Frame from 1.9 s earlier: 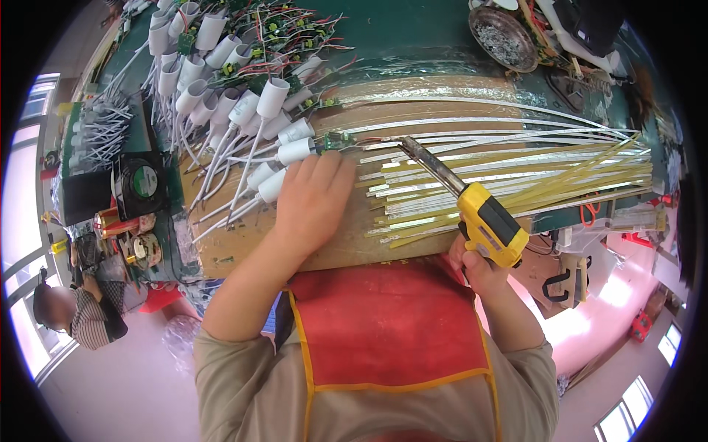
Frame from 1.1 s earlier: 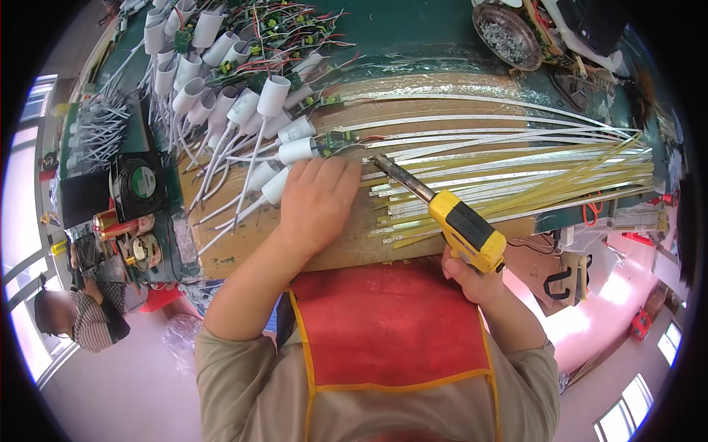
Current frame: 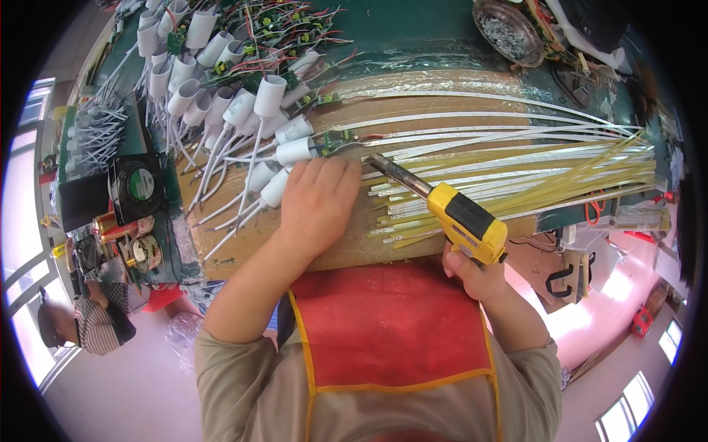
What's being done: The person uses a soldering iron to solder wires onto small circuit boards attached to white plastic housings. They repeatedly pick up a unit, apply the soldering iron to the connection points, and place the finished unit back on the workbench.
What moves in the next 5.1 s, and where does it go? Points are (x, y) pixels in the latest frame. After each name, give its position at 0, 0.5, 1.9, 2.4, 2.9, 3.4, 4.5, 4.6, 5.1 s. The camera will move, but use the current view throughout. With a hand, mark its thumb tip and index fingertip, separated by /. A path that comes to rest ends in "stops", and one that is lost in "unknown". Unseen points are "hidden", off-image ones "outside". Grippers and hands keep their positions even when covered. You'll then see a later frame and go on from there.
right hand: (446, 256)/(448, 239) (447, 255)/(448, 234) (450, 255)/(450, 237) (456, 256)/(453, 223) (452, 259)/(453, 235) (454, 261)/(453, 238) (448, 262)/(452, 247) stops

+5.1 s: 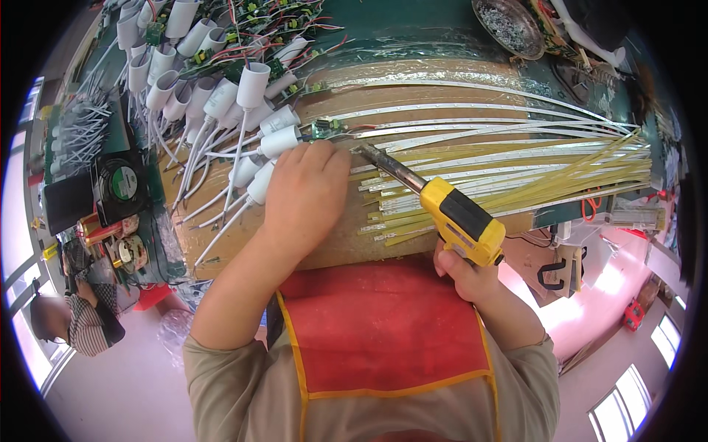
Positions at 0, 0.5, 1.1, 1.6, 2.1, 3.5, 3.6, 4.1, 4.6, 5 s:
yellow soldering gun: (449, 209) (454, 211) (447, 208) (450, 209) (454, 208) (470, 206) (464, 213) (462, 213) stops
right hand: (436, 257)/(441, 240) (441, 258)/(443, 226) (437, 254)/(439, 240) (438, 256)/(441, 240) (441, 256)/(442, 236) (463, 266)/(447, 214) (451, 269)/(446, 232) (448, 263)/(454, 249) (446, 260)/(451, 244) (444, 260)/(449, 243)

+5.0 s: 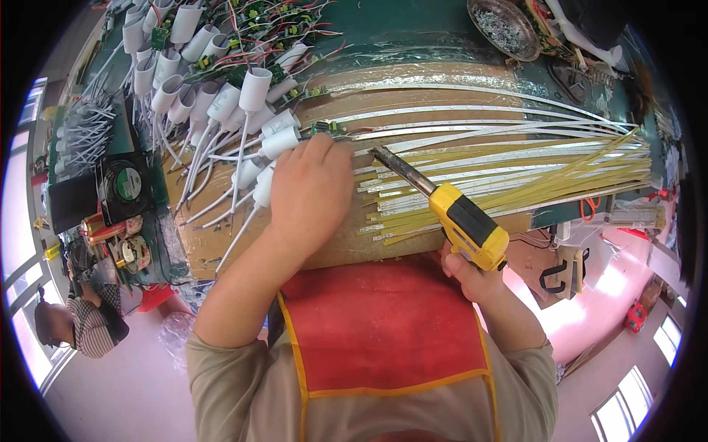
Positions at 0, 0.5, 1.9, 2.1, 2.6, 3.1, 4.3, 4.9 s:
yellow soldering gun: (457, 215) (455, 217) (462, 210) (478, 206) stops
white housing with cable and circuit board: (264, 189) (261, 188) (262, 187) (262, 186) (263, 188) (266, 188) hidden (275, 202)
white housing with cable and circuit board: (254, 90) (254, 90) (254, 90) (254, 90) (254, 90) (254, 90) hidden (287, 176)
left hand: (350, 160)/(351, 154) (347, 161)/(349, 154) (349, 159)/(350, 154) (350, 159)/(350, 154) (349, 160)/(351, 154) (346, 166)/(352, 155) (343, 192)/(352, 170) (367, 171)/(380, 156)
right hand: (443, 261)/(448, 243) (441, 262)/(447, 245) (447, 258)/(447, 247) (456, 251)/(457, 249) (462, 247)/(459, 251) (465, 252)/(459, 211) (465, 247)/(459, 218) (459, 252)/(457, 205)

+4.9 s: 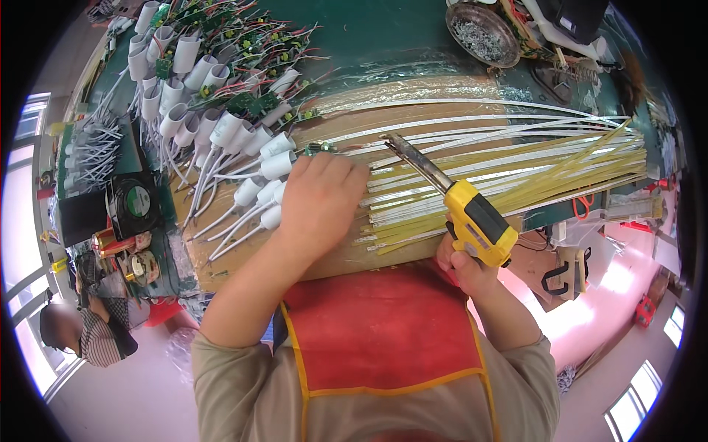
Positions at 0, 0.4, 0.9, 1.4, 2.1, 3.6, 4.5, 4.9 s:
yellow soldering gun: (470, 212) (470, 213) (460, 234) (466, 228) (466, 227) (459, 233) (465, 232) (467, 231)
right hand: (449, 258)/(447, 213) (449, 261)/(447, 218) (445, 278)/(451, 259) (450, 272)/(454, 251) (450, 269)/(453, 252) (446, 276)/(450, 254) stops

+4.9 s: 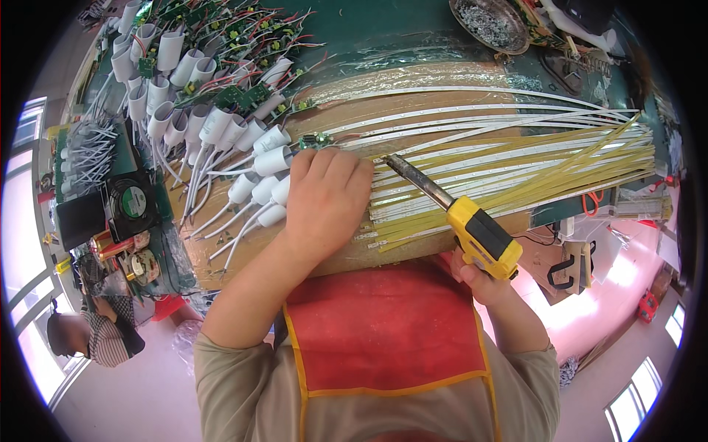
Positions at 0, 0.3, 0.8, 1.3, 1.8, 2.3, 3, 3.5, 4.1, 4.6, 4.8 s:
right hand: (457, 272)/(459, 254) (459, 271)/(458, 231) (456, 270)/(460, 256) (455, 270)/(460, 257) (455, 269)/(461, 256) (455, 269)/(459, 253) (452, 271)/(457, 251) (450, 271)/(455, 249) (449, 270)/(454, 251) (456, 270)/(458, 253) (457, 271)/(459, 247)

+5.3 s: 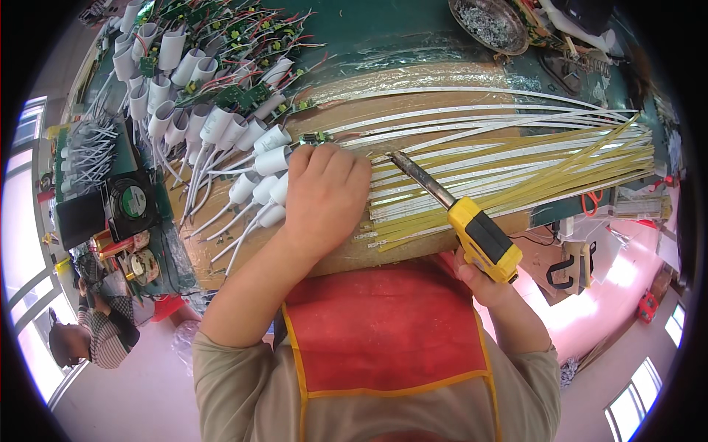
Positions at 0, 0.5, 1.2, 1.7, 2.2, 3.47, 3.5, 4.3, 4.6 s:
yellow soldering gun: (473, 228) (482, 228) (495, 216) (493, 219) (483, 224) (476, 221) (476, 221) (471, 225) (468, 227)
black square fan: (129, 203) (129, 203) (130, 203) (152, 250) stops
white housing with cable and circuit board: (282, 189) (287, 191) (299, 187) (299, 187) hidden (279, 195) stops
left hand: (363, 174)/(373, 162) (358, 180)/(368, 161) (127, 227)/(112, 217) (141, 281)/(124, 264) (344, 186)/(349, 167) (365, 164)/(366, 160) stops
right hand: (455, 272)/(461, 259) (461, 268)/(464, 258) (480, 259)/(476, 214) (475, 260)/(470, 216) (463, 265)/(464, 229) (459, 263)/(463, 241) (459, 263)/(463, 242) unknown

